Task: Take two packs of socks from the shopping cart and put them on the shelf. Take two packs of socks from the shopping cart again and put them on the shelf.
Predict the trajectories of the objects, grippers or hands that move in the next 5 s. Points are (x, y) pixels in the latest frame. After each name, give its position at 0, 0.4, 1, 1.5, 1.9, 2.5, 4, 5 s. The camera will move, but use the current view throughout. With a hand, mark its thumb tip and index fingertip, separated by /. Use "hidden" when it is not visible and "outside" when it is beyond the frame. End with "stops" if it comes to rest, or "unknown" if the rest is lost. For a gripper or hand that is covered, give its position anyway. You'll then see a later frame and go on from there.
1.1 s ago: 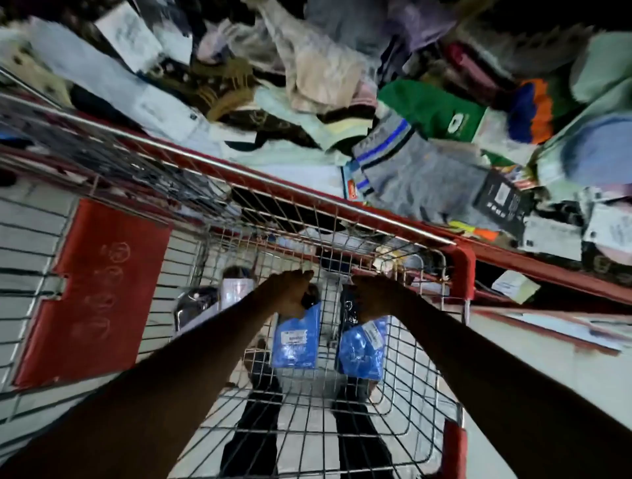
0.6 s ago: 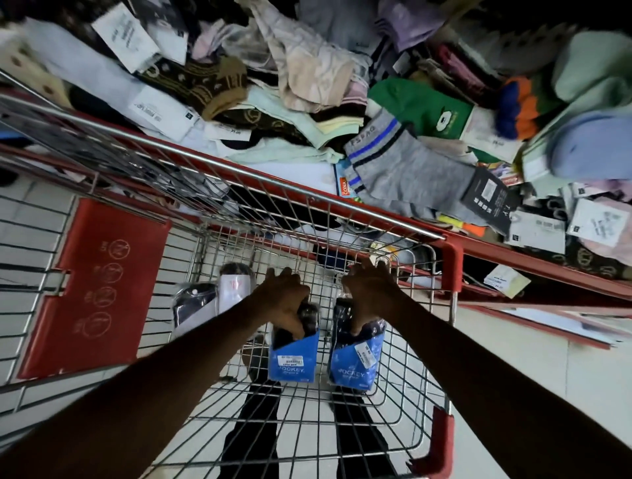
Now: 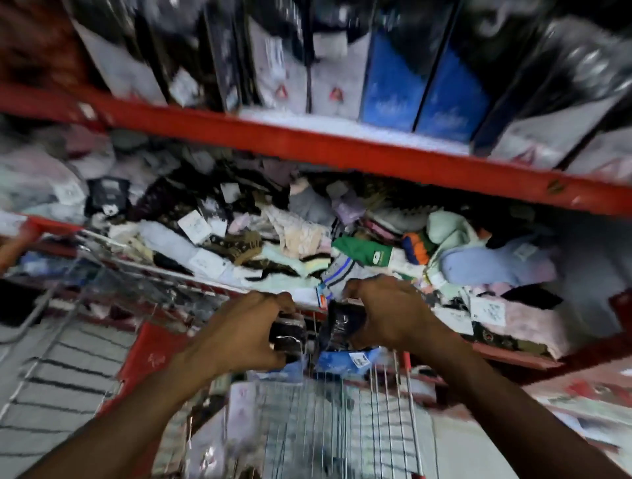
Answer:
blue and black Jockey sock pack: (286, 351) (289, 174) (404, 31) (416, 65) stops
blue and black Jockey sock pack: (346, 341) (412, 158) (503, 41) (492, 79) stops
grey and black Reebok sock pack: (207, 439) (207, 439) (207, 439) (207, 439) (207, 439) (207, 439) (201, 448) (201, 272)
grey and black Reebok sock pack: (242, 410) (242, 410) (242, 410) (242, 410) (242, 410) (242, 410) (271, 422) (272, 274)
left hand: (289, 361)/(294, 319) (299, 168)/(319, 108) (426, 25)/outside (428, 56)/(440, 17) (424, 64)/outside (263, 303)/(257, 252) (206, 434)/(222, 384) (192, 313)/(204, 244)
right hand: (349, 341)/(342, 298) (425, 148)/(421, 84) (494, 22)/outside (488, 58)/outside (485, 69)/outside (326, 299)/(325, 235) (249, 413)/(250, 380) (293, 284)/(284, 223)

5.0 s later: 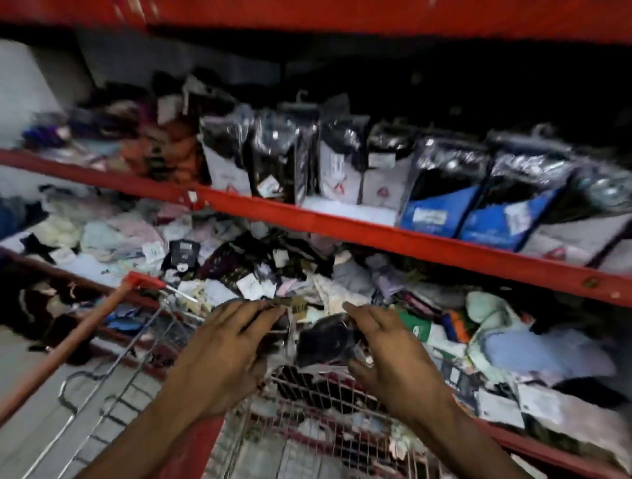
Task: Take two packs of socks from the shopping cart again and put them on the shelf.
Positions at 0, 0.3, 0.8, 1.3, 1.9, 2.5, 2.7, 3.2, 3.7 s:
grey and black Reebok sock pack: (274, 336) (313, 262) (335, 152) (326, 139) (326, 155) (334, 158) stops
grey and black Reebok sock pack: (329, 343) (394, 257) (408, 130) (383, 164) (377, 173) stops
left hand: (260, 372)/(277, 312) (292, 305)/(310, 235) (319, 192)/(339, 121) (327, 153)/(348, 91) (332, 148)/(353, 108) (331, 166)/(355, 107) (325, 175)/(347, 120) (332, 172)/(357, 119) (365, 178)/(371, 130)
right hand: (347, 354)/(342, 300) (395, 280)/(392, 214) (392, 163)/(392, 96) (372, 165)/(373, 132) (386, 164)/(386, 115) (389, 175)/(387, 114) (390, 173)/(386, 114) (394, 163)/(406, 112) (429, 177)/(467, 128)

